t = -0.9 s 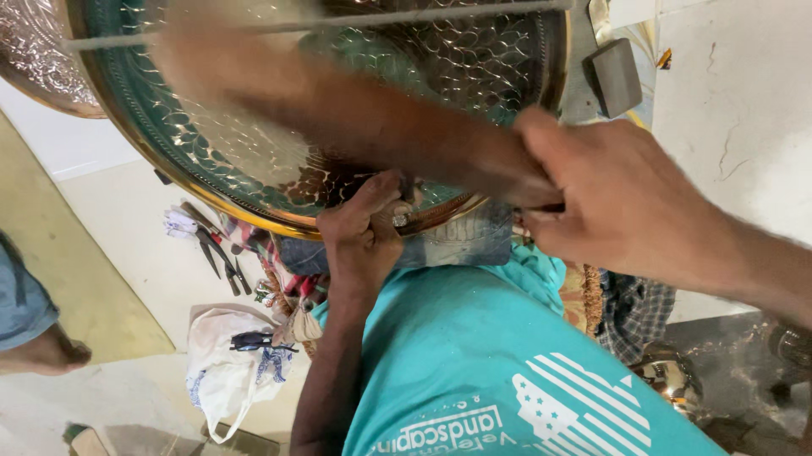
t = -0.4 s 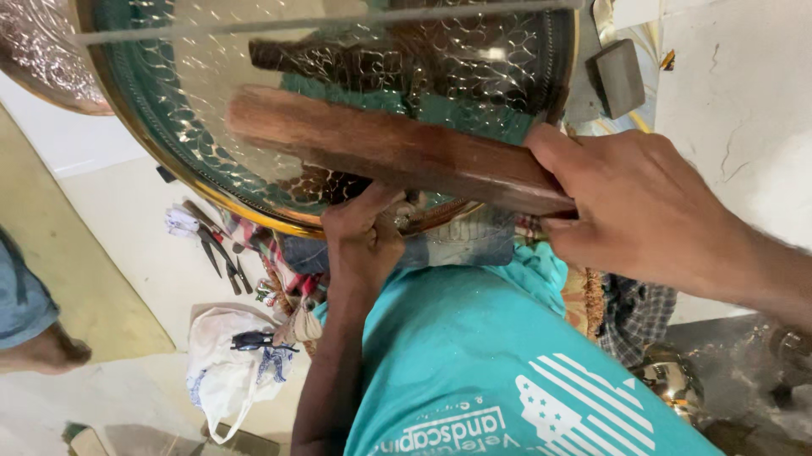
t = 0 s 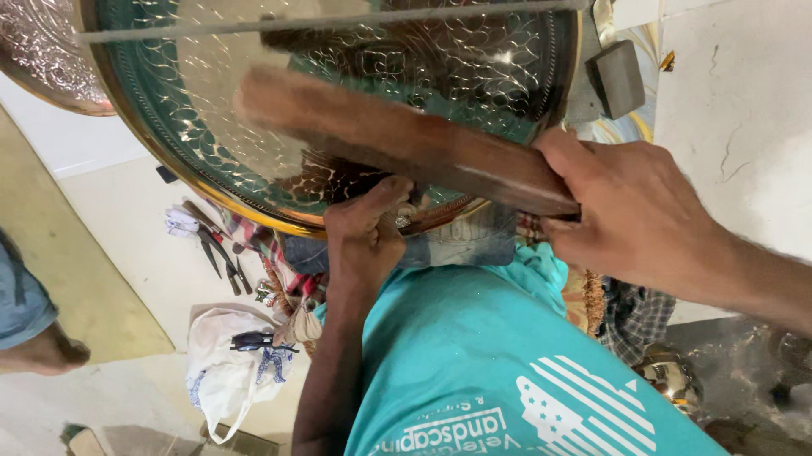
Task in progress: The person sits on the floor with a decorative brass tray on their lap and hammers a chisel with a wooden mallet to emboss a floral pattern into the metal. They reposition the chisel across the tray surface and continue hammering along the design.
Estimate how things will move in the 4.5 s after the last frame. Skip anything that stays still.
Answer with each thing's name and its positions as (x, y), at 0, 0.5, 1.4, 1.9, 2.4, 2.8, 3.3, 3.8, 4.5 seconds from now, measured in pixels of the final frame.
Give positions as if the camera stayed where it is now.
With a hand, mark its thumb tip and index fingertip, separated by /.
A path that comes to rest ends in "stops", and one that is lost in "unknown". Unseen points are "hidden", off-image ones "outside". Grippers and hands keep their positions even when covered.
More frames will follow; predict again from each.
wooden mallet stick: (406, 142) (400, 121) (360, 131) (373, 138) (350, 117) (381, 89) (480, 71) (382, 86) (401, 135)
small metal chisel: (415, 195) (402, 187) (412, 186) (410, 189) (411, 186) (419, 172) (429, 174) (432, 173) (418, 189)
left hand: (382, 205)/(407, 179) (381, 191)/(387, 170) (387, 192)/(408, 174) (387, 195)/(402, 175) (387, 194)/(402, 176) (393, 182)/(408, 164) (395, 190)/(420, 167) (392, 191)/(415, 171) (396, 180)/(414, 170)
right hand: (550, 220)/(550, 174) (541, 228)/(546, 188) (538, 193)/(526, 143) (549, 204)/(542, 143) (531, 202)/(532, 158) (523, 213)/(534, 174) (526, 194)/(544, 154) (548, 205)/(557, 158) (560, 221)/(556, 172)

